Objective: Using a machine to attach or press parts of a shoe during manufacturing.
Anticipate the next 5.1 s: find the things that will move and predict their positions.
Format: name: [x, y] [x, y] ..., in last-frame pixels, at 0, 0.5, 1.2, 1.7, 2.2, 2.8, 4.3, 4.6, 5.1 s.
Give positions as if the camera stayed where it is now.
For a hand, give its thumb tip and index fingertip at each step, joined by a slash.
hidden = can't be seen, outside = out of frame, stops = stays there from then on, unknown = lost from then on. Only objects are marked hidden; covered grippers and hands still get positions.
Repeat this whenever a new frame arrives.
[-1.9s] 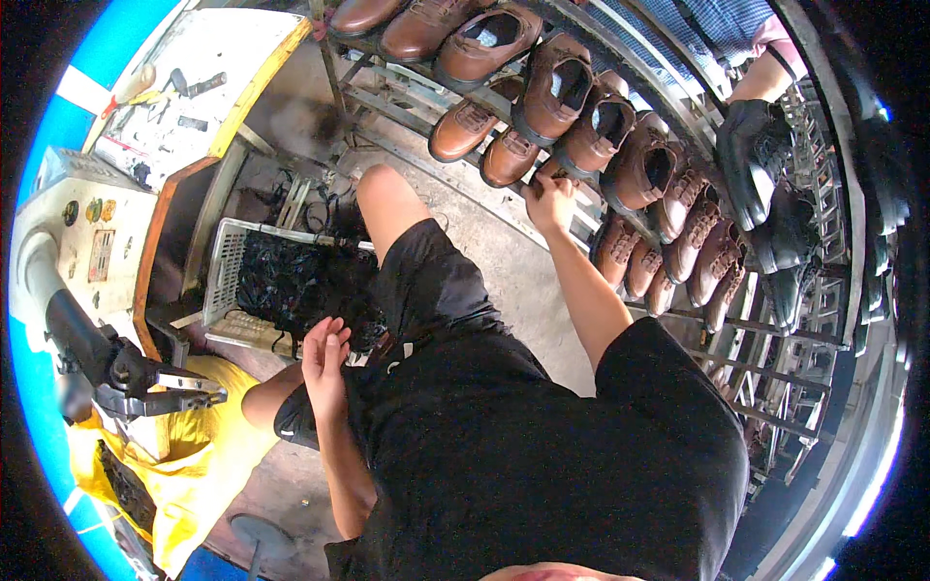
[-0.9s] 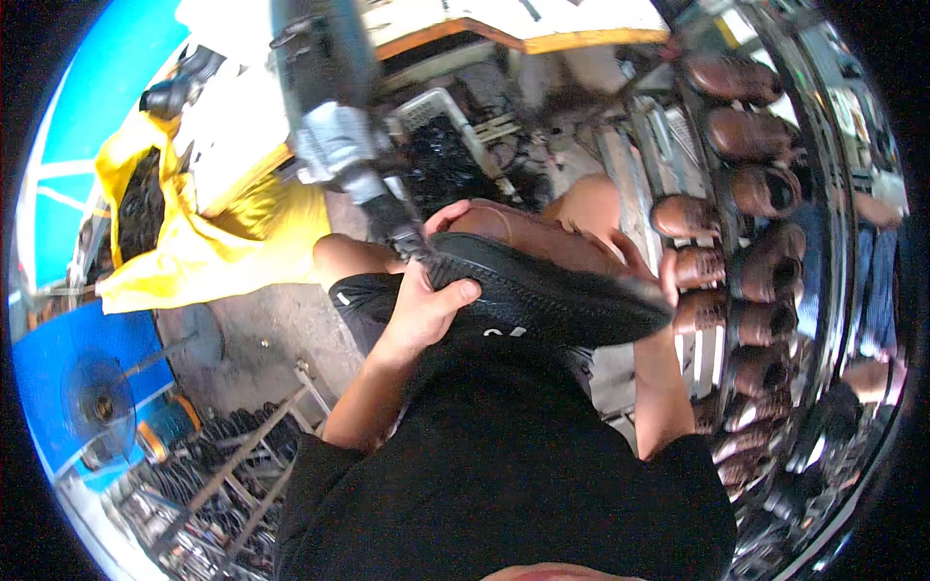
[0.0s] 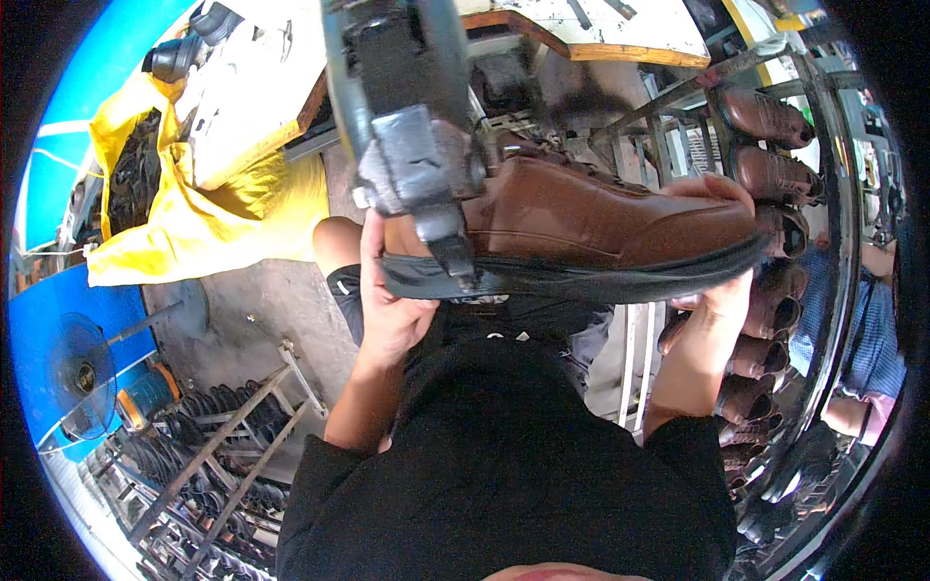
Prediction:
brown leather shoe with black sole: [570, 232] [438, 234] [474, 257] [517, 234] [565, 221] [444, 252] [543, 242] [629, 286] [696, 415]
left hand: [435, 297]/[376, 210] [345, 298]/[296, 229] [487, 293]/[477, 229] [482, 305]/[455, 224] [423, 279]/[403, 223] [313, 280]/[285, 235] [500, 312]/[452, 221] [506, 287]/[485, 205] [483, 298]/[495, 264]
right hand: [687, 291]/[706, 167] [550, 270]/[565, 177] [510, 288]/[514, 214] [548, 281]/[551, 191] [661, 282]/[691, 170] [535, 300]/[551, 191] [645, 283]/[642, 202] [643, 344]/[676, 285] [662, 409]/[685, 421]

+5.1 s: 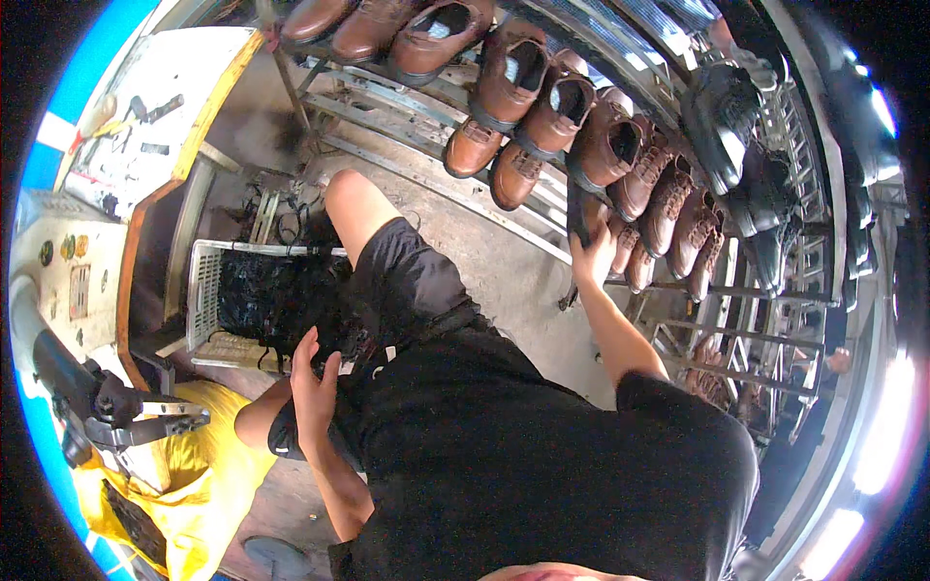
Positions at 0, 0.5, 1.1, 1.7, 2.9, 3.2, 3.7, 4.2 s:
brown leather shoe with black sole: [584, 215] [550, 192] stops
brown leather shoe with black sole: [622, 247] [626, 252] [441, 317] [260, 297] [200, 404] [214, 391] [241, 379] [386, 386]
left hand: [335, 357]/[314, 331] [351, 350]/[334, 322] [367, 350]/[340, 274] [277, 399]/[200, 366] [268, 403]/[181, 395] [269, 400]/[201, 383] [257, 393]/[219, 359] [308, 351]/[302, 333]
right hand: [576, 236]/[604, 220] [631, 241]/[635, 243] [453, 269]/[438, 269] [377, 190]/[350, 143] [260, 369]/[200, 353] [259, 365]/[203, 349] [278, 382]/[231, 355] [375, 360]/[351, 323]

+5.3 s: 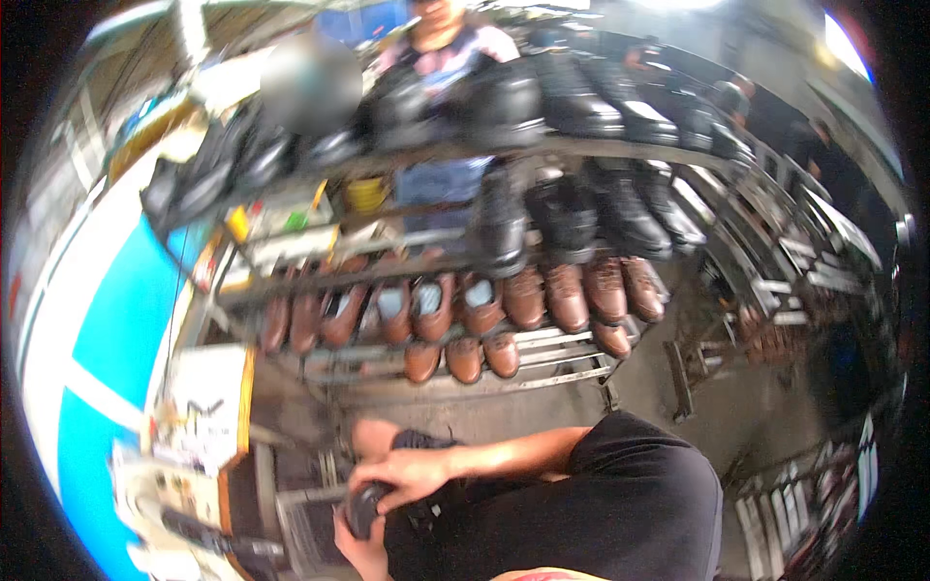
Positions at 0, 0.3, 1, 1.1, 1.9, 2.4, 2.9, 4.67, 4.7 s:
brown leather shoe with black sole: [366, 505] [345, 512] [308, 526] [310, 528] [320, 515] [326, 521] [317, 505] [296, 544] [297, 544]
left hand: [377, 517]/[345, 503] [360, 521]/[327, 509] [331, 545]/[295, 535] [332, 550]/[300, 541] [325, 529]/[301, 522] [325, 534]/[294, 529] [318, 539]/[293, 535] [330, 556]/[272, 552] [333, 548]/[272, 540]
right hand: [389, 510]/[357, 487] [365, 515]/[333, 496] [325, 533]/[287, 516] [327, 535]/[288, 520] [361, 508]/[313, 479] [351, 517]/[316, 493] [351, 471]/[297, 456] [326, 531]/[269, 516] [325, 532]/[268, 517]

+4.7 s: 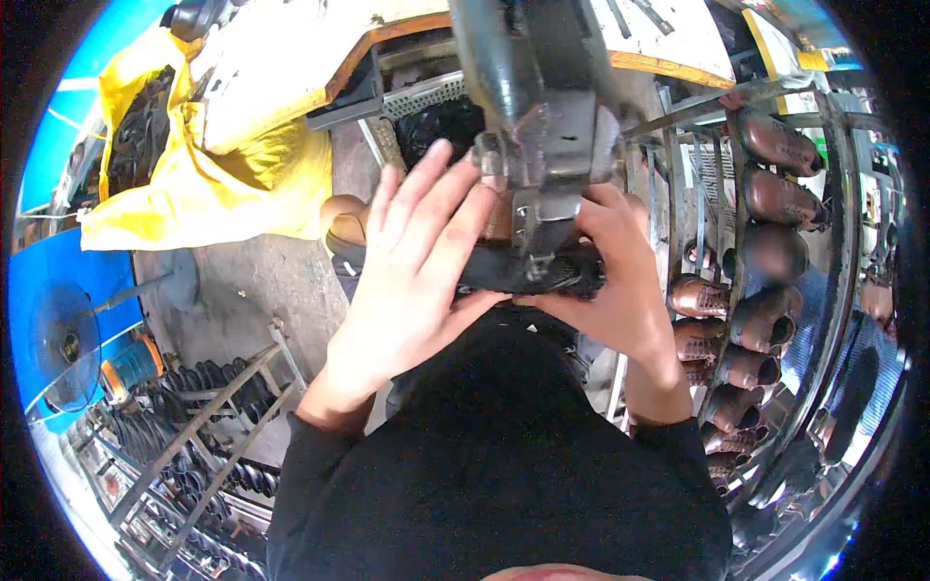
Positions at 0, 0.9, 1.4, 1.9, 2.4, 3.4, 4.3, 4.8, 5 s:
brown leather shoe with black sole: [491, 240] [542, 242] [573, 233] [523, 224] [513, 225] [530, 224] [526, 214] [522, 215] [530, 246]
left hand: [497, 298]/[485, 186] [497, 309]/[471, 236] [471, 295]/[471, 233] [342, 261]/[401, 196] [327, 230]/[361, 202] [506, 297]/[483, 218] [523, 277]/[522, 208] [483, 264]/[475, 222] [496, 261]/[494, 200]
right hand: [534, 296]/[554, 189] [597, 287]/[603, 222] [678, 310]/[717, 211] [601, 270]/[634, 207] [577, 259]/[597, 192] [537, 276]/[551, 210] [542, 272]/[556, 202] [523, 275]/[518, 200] [535, 263]/[545, 198]

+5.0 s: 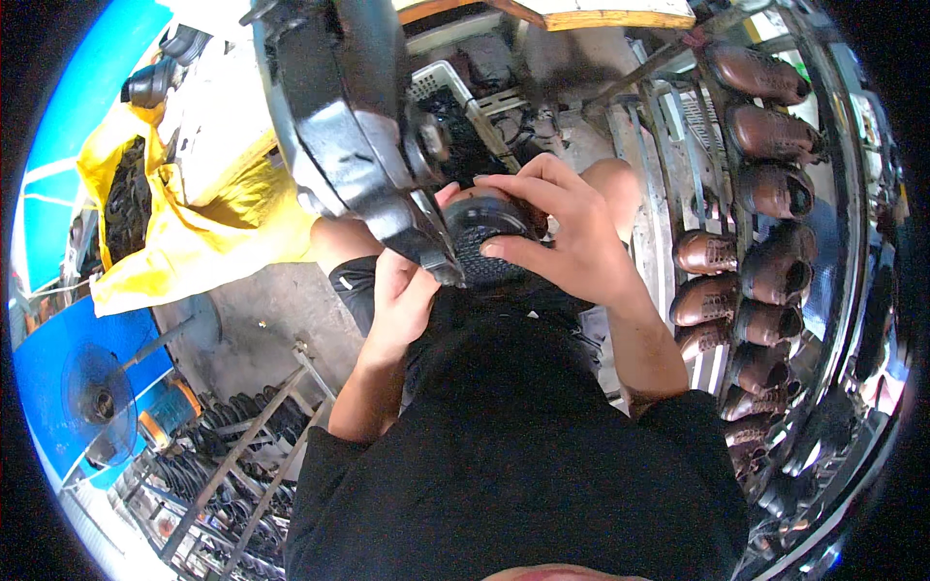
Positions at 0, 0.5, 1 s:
brown leather shoe with black sole: [487, 235] [659, 371] [691, 406]
left hand: [455, 256]/[447, 196] [624, 413]/[666, 380] [547, 333]/[571, 321]
right hand: [494, 252]/[490, 183] [642, 423]/[683, 391] [669, 413]/[694, 414]

